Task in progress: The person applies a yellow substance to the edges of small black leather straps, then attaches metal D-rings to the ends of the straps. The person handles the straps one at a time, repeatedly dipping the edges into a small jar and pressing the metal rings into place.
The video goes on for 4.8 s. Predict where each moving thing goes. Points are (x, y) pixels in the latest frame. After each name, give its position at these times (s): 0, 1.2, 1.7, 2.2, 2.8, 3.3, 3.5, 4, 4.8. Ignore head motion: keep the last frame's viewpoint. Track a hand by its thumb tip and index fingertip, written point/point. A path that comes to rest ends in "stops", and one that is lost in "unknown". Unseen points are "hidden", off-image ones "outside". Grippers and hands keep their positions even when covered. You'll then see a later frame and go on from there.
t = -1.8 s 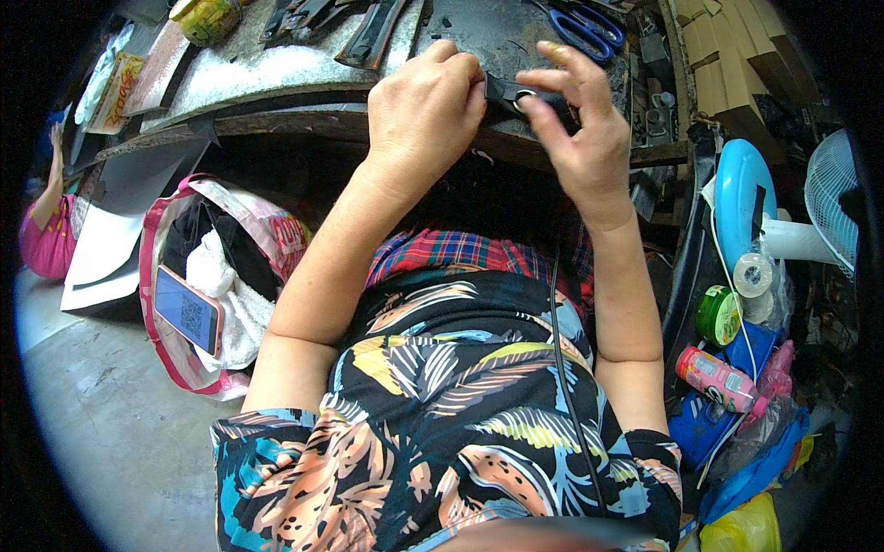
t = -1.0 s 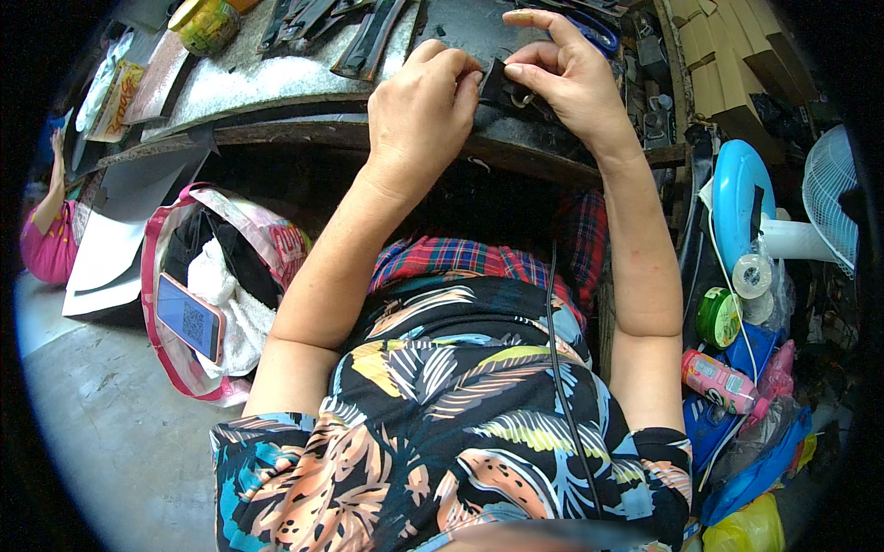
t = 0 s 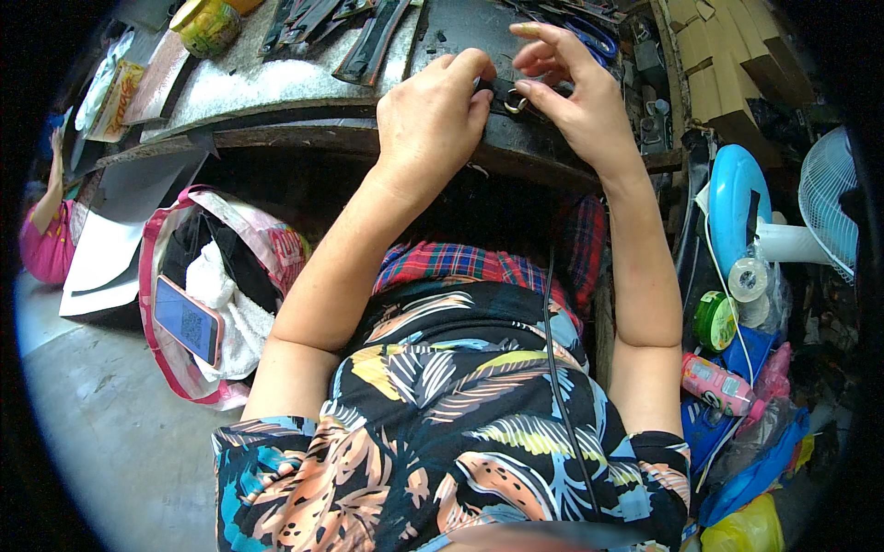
black leather strap with gold D-rings: (522, 99) (540, 114) (539, 114) (539, 113) (553, 116) (550, 119) (550, 120) (536, 104) (558, 115)
left hand: (485, 93)/(483, 69) (495, 104)/(490, 89) (492, 113)/(486, 76) (489, 112)/(482, 71) (540, 122)/(551, 90) (559, 132)/(565, 109) (556, 130)/(563, 106) (487, 106)/(508, 64) (558, 126)/(571, 110)
right hand: (516, 87)/(510, 28) (583, 139)/(600, 80) (581, 138)/(607, 75) (584, 143)/(603, 80) (583, 136)/(608, 70) (585, 126)/(598, 73) (587, 126)/(597, 75) (590, 127)/(604, 74) (587, 117)/(623, 65)

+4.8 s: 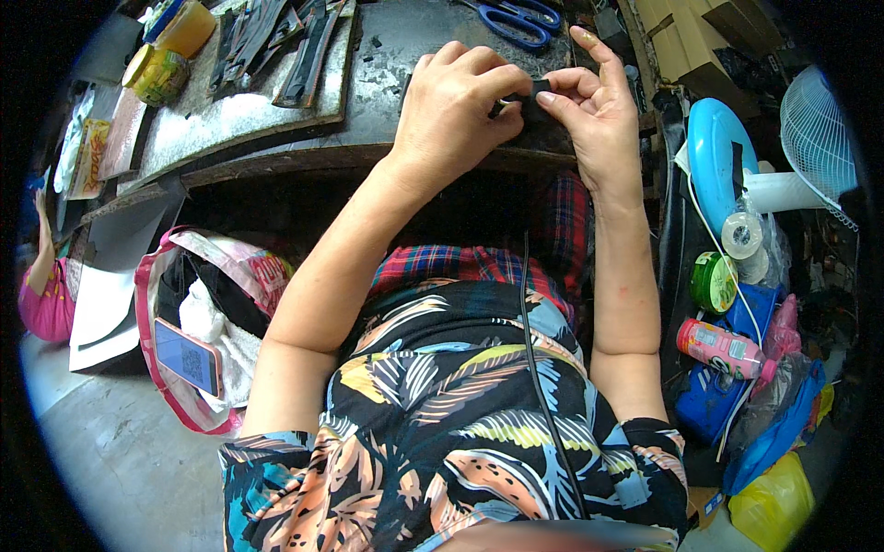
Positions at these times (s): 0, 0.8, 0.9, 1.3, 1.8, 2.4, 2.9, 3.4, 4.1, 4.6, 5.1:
black leather strap with gold D-rings: (508, 98) (501, 104) (500, 105) (516, 88) (476, 111) (516, 94) (515, 93) (520, 76) (468, 99) (482, 89) (456, 96)
left hand: (511, 109)/(520, 90) (464, 109)/(469, 72) (456, 109)/(463, 71) (436, 97)/(454, 61) (414, 108)/(421, 74) (440, 105)/(454, 64) (447, 108)/(451, 66) (482, 98)/(472, 74) (424, 95)/(426, 64) (411, 86)/(417, 55) (389, 85)/(396, 56)
right hand: (539, 94)/(568, 34) (565, 92)/(572, 36) (568, 93)/(573, 38) (576, 87)/(569, 47) (567, 100)/(568, 52) (580, 90)/(590, 52) (573, 92)/(583, 49) (528, 92)/(543, 45) (462, 114)/(459, 53) (504, 76)/(484, 28) (530, 82)/(513, 27)

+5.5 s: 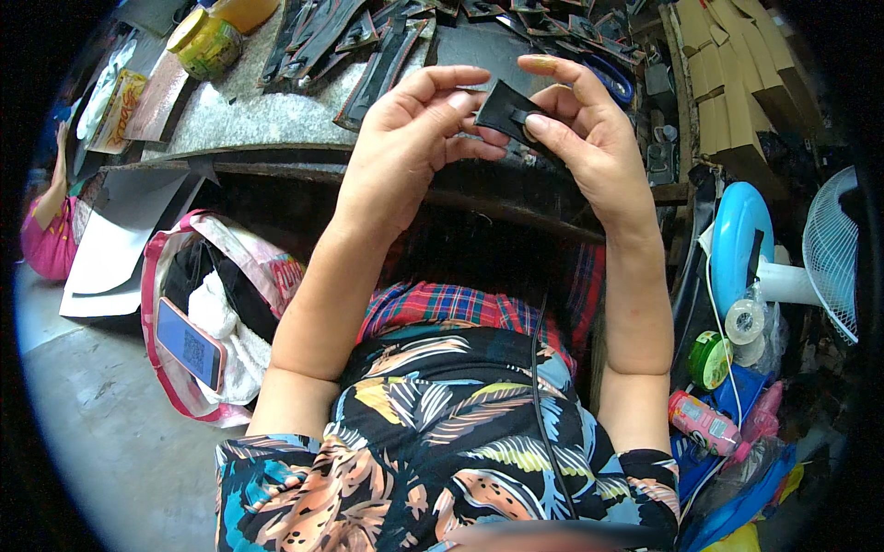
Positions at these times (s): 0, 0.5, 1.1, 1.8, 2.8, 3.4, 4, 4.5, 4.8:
black leather strap with gold D-rings: (529, 135) (536, 143) (542, 168) (534, 175) (527, 175) (546, 169) (559, 162) (547, 167) (548, 155)
left hand: (468, 94)/(488, 76) (496, 103)/(504, 95) (499, 107)/(504, 99) (495, 110)/(508, 100) (513, 131)/(509, 128) (501, 106)/(497, 98) (487, 149)/(492, 114) (477, 168)/(480, 157) (470, 175)/(487, 161)
right hand: (527, 122)/(520, 62) (533, 104)/(539, 54) (525, 121)/(517, 59) (534, 123)/(532, 58) (543, 104)/(545, 52) (528, 141)/(537, 50) (566, 159)/(538, 80) (520, 164)/(503, 114) (544, 154)/(547, 93)

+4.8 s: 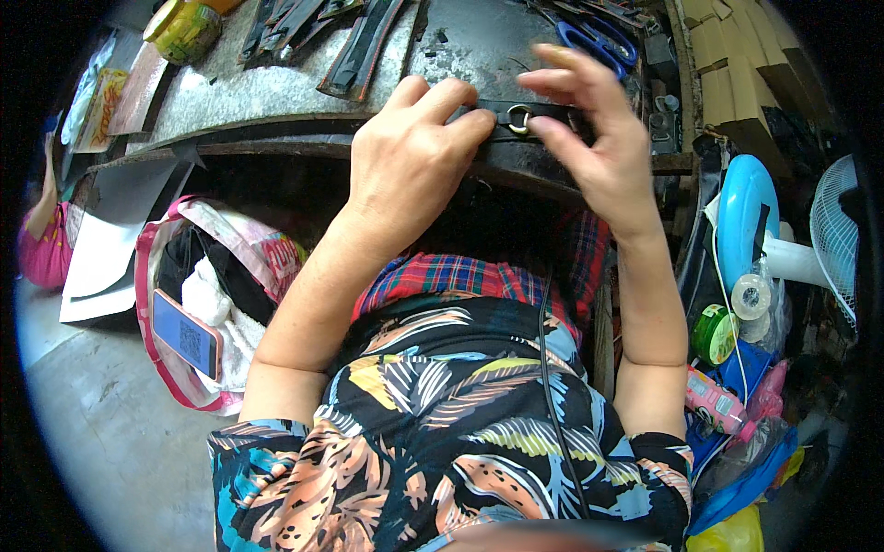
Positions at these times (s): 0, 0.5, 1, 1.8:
black leather strap with gold D-rings: (550, 117) (547, 124) (573, 124) (559, 137)
left hand: (467, 140)/(484, 124) (486, 132)/(500, 114) (568, 138)/(573, 115) (539, 146)/(529, 114)
right hand: (546, 116)/(547, 52) (622, 135)/(643, 86) (603, 134)/(622, 80) (624, 153)/(644, 81)

